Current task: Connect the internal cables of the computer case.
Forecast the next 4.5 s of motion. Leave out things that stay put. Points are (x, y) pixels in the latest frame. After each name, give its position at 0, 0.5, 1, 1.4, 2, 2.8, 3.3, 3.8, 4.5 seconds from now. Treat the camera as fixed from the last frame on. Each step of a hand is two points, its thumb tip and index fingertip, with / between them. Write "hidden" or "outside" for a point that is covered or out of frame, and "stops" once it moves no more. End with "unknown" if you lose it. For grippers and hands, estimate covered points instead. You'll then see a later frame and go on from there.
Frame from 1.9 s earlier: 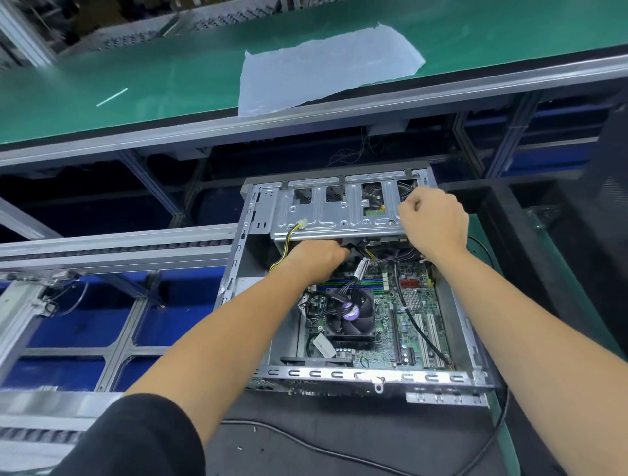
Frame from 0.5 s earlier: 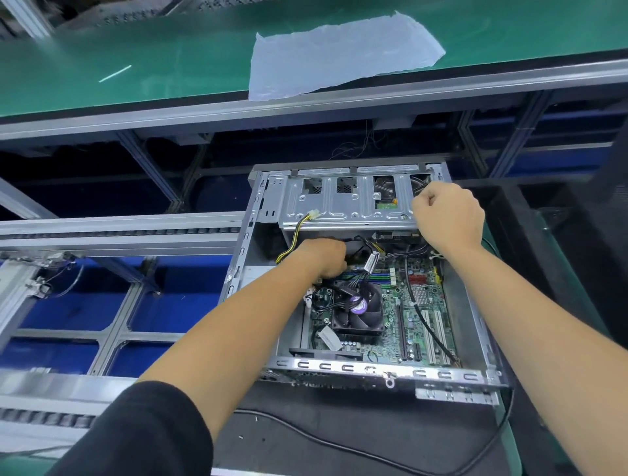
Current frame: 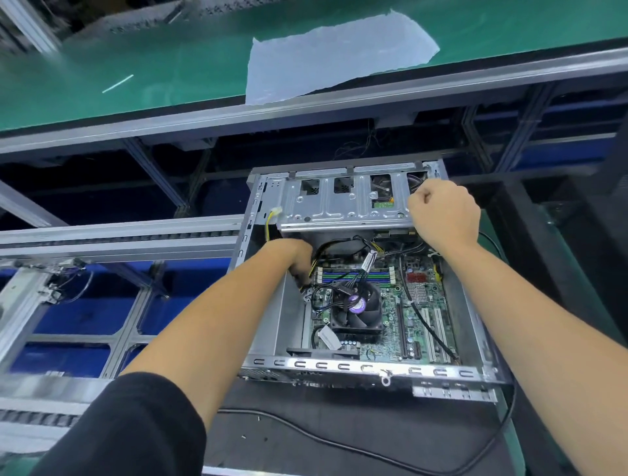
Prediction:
yellow and black power cable with white connector: (269, 238) (276, 232) (284, 258) (306, 278) (317, 276) (319, 277) hidden hidden hidden
left hand: (305, 282)/(295, 278) (309, 282)/(295, 277) (318, 240)/(303, 238) (319, 238)/(318, 243) (353, 267)/(349, 273) (340, 252)/(342, 252) (340, 248)/(339, 253) (351, 254)/(349, 248) (349, 251)/(347, 246)

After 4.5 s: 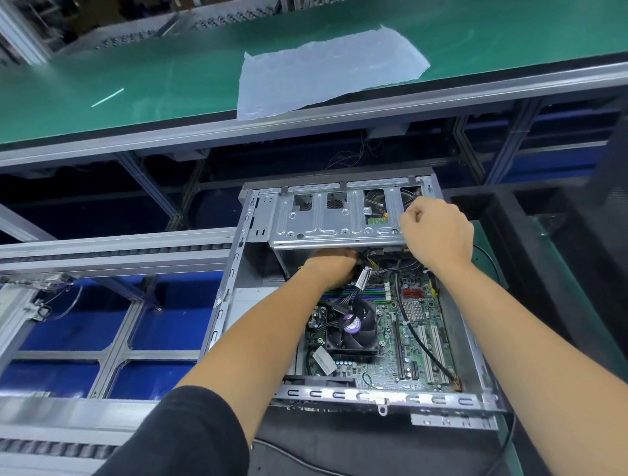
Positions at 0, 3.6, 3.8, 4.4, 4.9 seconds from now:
left hand: (344, 267)/(342, 261) (345, 262)/(337, 260) (344, 267)/(341, 269) (334, 263)/(329, 278) (342, 260)/(339, 261)

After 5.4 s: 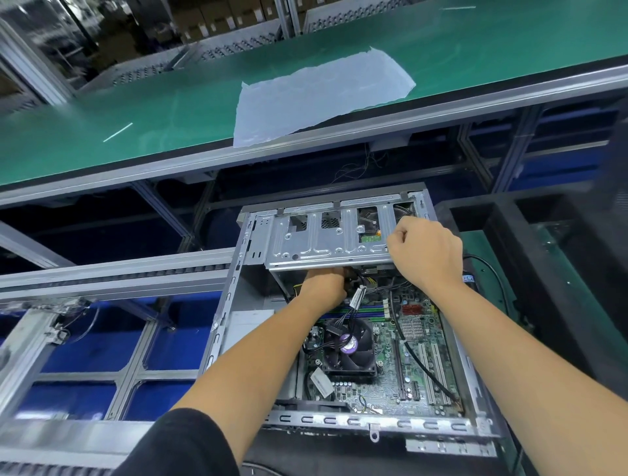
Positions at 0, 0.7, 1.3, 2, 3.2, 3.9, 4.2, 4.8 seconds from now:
left hand: (338, 284)/(337, 273) (341, 282)/(337, 279) (339, 281)/(340, 273) (333, 283)/(327, 293) (328, 280)/(326, 292) (329, 279)/(327, 293) (332, 278)/(327, 291) (331, 282)/(343, 303)

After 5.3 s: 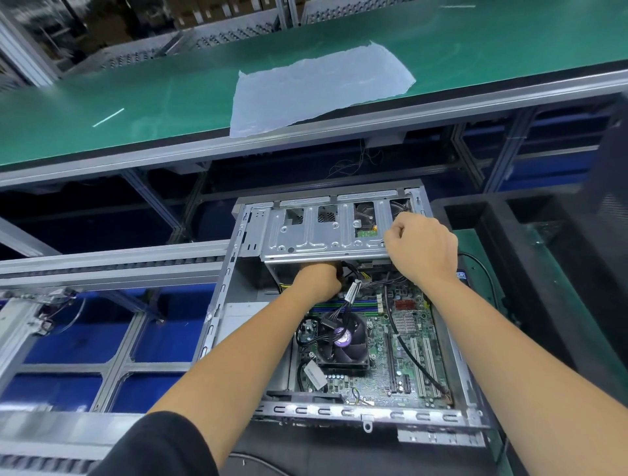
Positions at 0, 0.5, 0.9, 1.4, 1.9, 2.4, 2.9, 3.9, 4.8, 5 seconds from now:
yellow and black power cable with white connector: (286, 287) (289, 285) (290, 284) (289, 282) (284, 289) (283, 288) (288, 283) (295, 278) stops
left hand: (329, 280)/(325, 289) (337, 279)/(331, 279) (332, 280)/(335, 274) (339, 273)/(331, 276) (326, 275)/(330, 271) (343, 281)/(328, 288) (327, 276)/(323, 283) (332, 281)/(334, 274) (339, 280)/(335, 275) (340, 278)/(336, 269)

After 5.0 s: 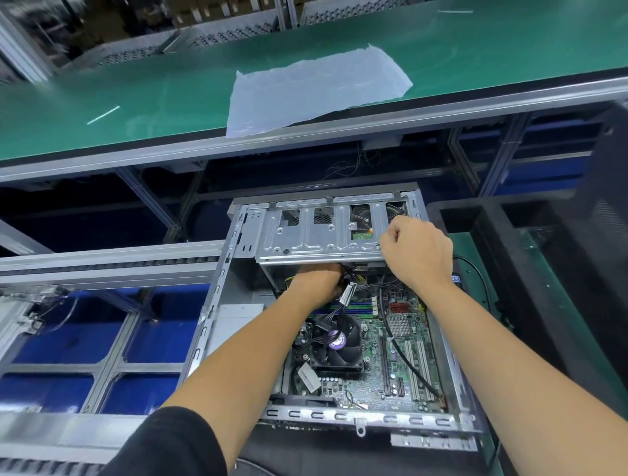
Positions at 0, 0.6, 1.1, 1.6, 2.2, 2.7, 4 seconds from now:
yellow and black power cable with white connector: (289, 279) (288, 279) (292, 280) (290, 283) (293, 285) hidden (292, 294)
black cable with white label: (347, 293) (347, 293) (347, 293) (347, 293) (347, 293) (348, 296) (379, 297)
left hand: (335, 280)/(331, 271) (320, 278)/(327, 278) (324, 278)/(333, 271) (325, 279)/(330, 272) (323, 283)/(336, 270) (359, 276)/(345, 285) (386, 302)/(357, 309)
right hand: (397, 228)/(393, 241) (396, 227)/(395, 241) (396, 228)/(395, 242) (397, 229)/(396, 240) (396, 230)/(391, 239) (396, 234)/(387, 241) (416, 224)/(408, 226)

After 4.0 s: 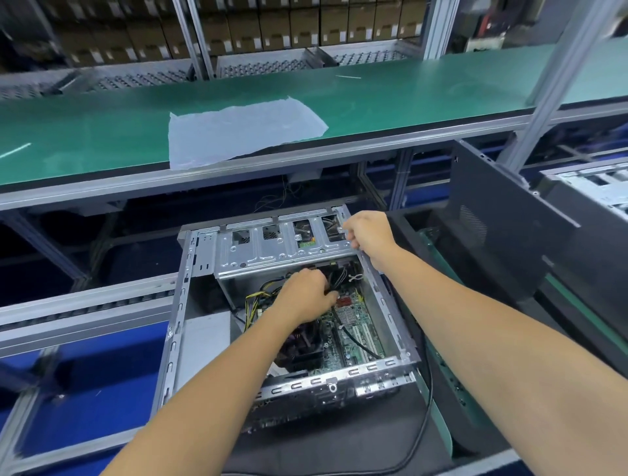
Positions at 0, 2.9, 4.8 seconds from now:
left hand: (334, 291)/(313, 299) (167, 346)/(169, 351) (315, 291)/(317, 281)
right hand: (348, 226)/(343, 228) (188, 285)/(187, 295) (341, 300)/(336, 300)

